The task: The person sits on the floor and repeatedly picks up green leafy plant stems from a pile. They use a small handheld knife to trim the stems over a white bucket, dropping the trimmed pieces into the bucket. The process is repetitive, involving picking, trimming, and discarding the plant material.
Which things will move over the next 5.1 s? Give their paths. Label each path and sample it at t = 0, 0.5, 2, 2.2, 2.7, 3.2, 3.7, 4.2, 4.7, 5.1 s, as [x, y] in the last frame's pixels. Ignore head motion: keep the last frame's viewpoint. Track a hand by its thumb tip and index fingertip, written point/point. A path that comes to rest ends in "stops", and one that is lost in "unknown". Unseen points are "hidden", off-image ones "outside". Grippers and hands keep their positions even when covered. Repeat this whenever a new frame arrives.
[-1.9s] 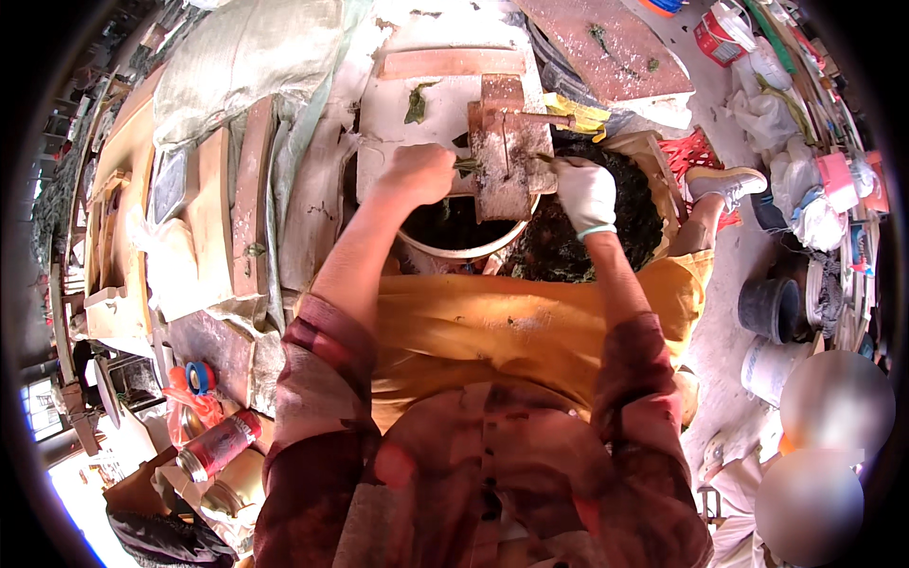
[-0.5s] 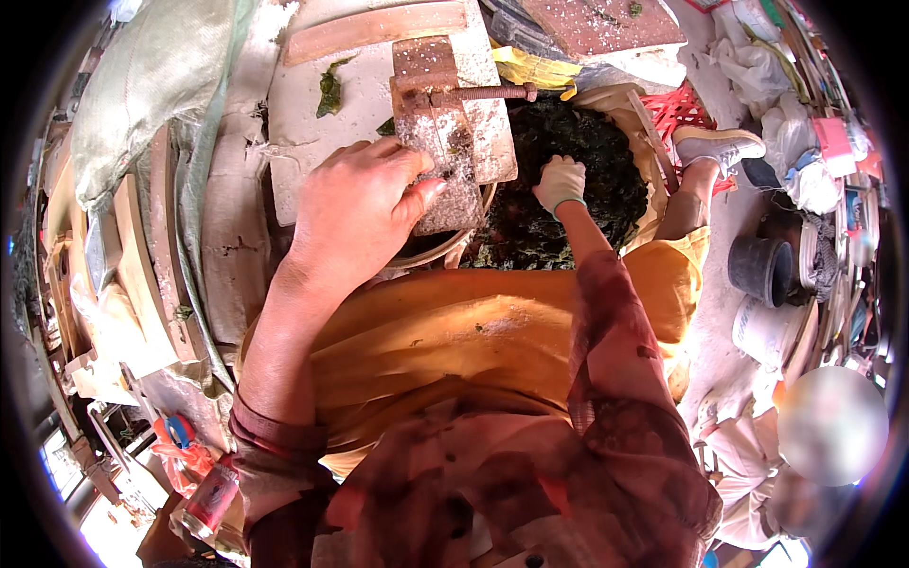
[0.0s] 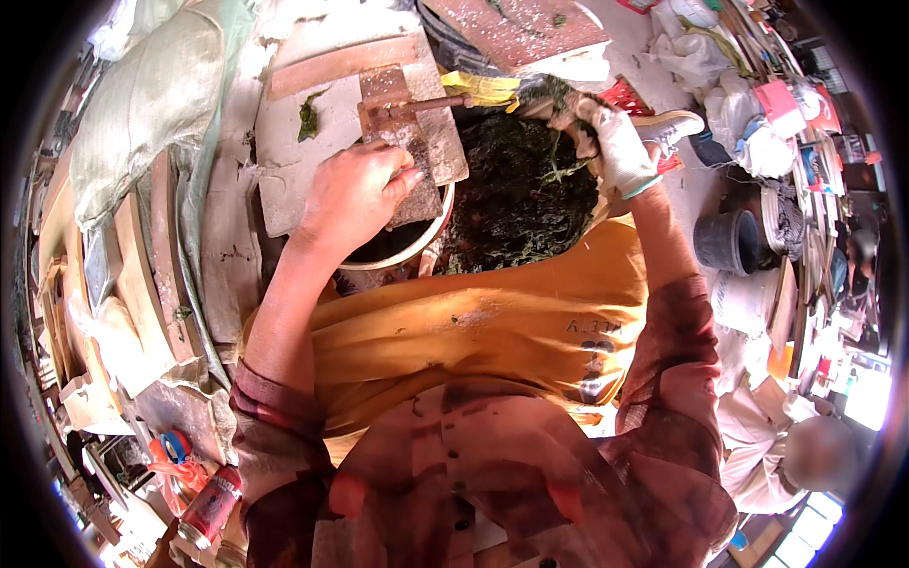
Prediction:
long green seaweed strip: [557, 114] [554, 248] [466, 174] [497, 222] [491, 245] [478, 238] [422, 173] [435, 172] [500, 152] [648, 123]
left hand: [416, 175]/[401, 173] [420, 170]/[410, 165] [457, 81]/[467, 48] [531, 141]/[539, 125] [504, 191]/[502, 173] [468, 188]/[466, 186] [388, 134]/[376, 140] [396, 161]/[386, 159] [467, 203]/[451, 174] [402, 264]/[402, 261]
right hand: [581, 106]/[566, 107] [556, 191]/[551, 209] [534, 268]/[520, 263] [546, 264]/[529, 214] [557, 212]/[524, 194] [504, 216]/[494, 202] [436, 139]/[455, 148] [455, 133]/[446, 130] [542, 106]/[513, 93] [769, 66]/[708, 11]

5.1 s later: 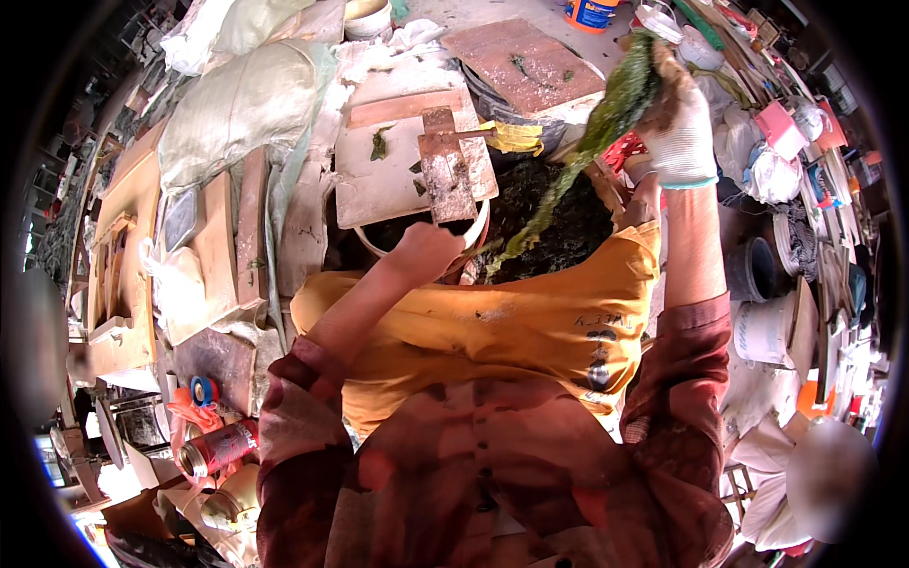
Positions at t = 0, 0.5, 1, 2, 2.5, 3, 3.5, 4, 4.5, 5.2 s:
long green seaweed strip: [604, 125] [548, 190] [510, 207] [476, 214] [499, 211] [487, 217] [508, 233] [498, 215] [495, 215] [481, 200]
left hand: [445, 253]/[446, 252] [408, 165]/[404, 127] [491, 182]/[486, 170] [478, 173]/[479, 177] [447, 150]/[441, 158] [473, 175]/[478, 182] [509, 232]/[526, 229] [487, 213]/[481, 206] [476, 203]/[470, 206] [466, 184]/[460, 182]
right hand: [671, 60]/[632, 41] [555, 148]/[528, 166] [525, 182]/[510, 183] [498, 215]/[499, 195] [536, 202]/[523, 212] [498, 232]/[498, 235] [506, 226]/[512, 212] [507, 189]/[486, 215] [517, 187]/[503, 194] [502, 200]/[504, 221]

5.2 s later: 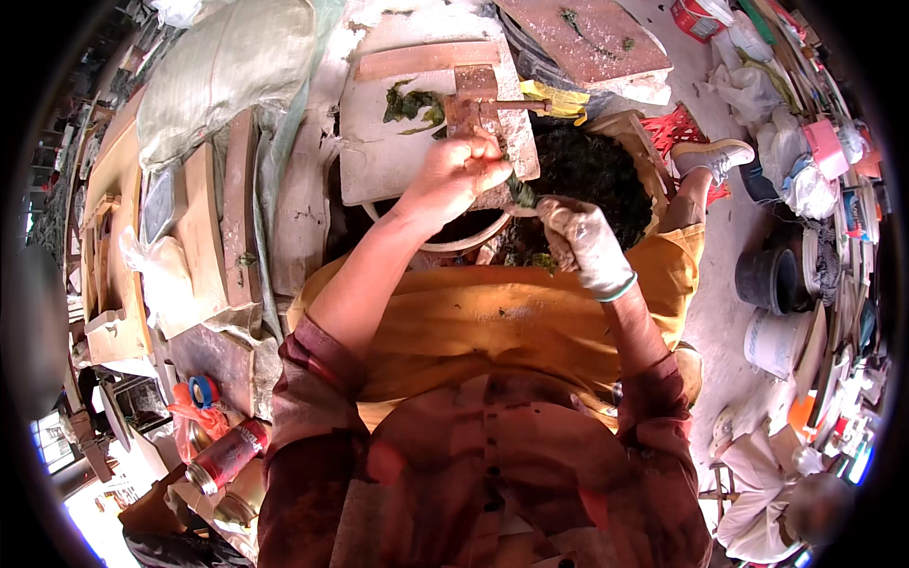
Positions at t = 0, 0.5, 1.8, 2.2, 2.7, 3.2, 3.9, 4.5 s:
long green seaweed strip: [524, 199] [509, 192] [535, 156] [532, 218] [537, 202] [507, 191] [534, 227] [532, 204]
left hand: [507, 175]/[499, 174] [501, 154]/[466, 191] [446, 178]/[428, 179] [513, 177]/[509, 170] [478, 135]/[470, 128] [484, 138]/[495, 138] [506, 227]/[510, 213] [515, 199]/[503, 197]
right hand: [552, 204]/[549, 227] [536, 201]/[527, 211] [550, 164]/[555, 169] [501, 217]/[496, 210] [553, 195]/[544, 192] [536, 218]/[523, 211] [524, 206]/[491, 216] [568, 177]/[527, 197]

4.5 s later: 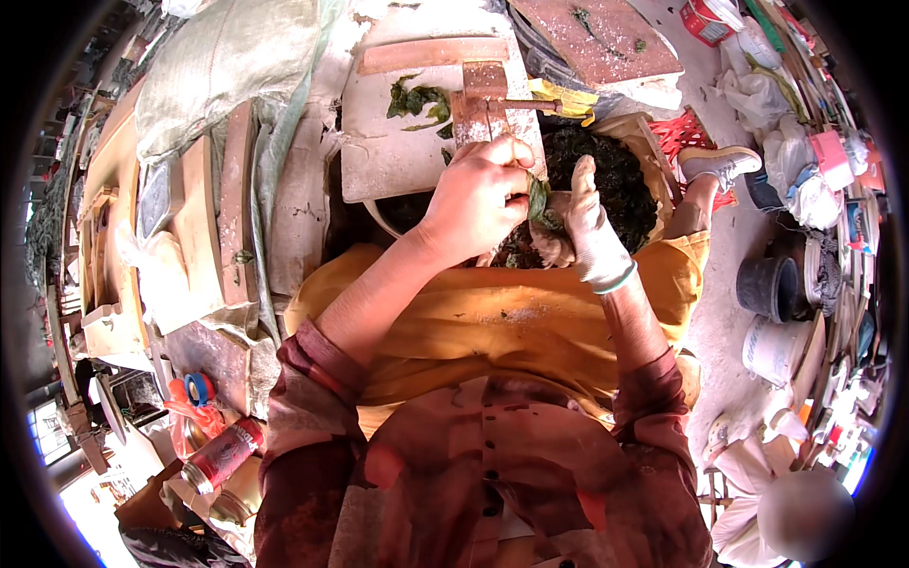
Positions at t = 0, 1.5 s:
long green seaweed strip: [540, 204] [558, 169]
left hand: [522, 200]/[510, 197] [442, 186]/[435, 179]
right hand: [577, 178]/[534, 197] [559, 167]/[564, 178]

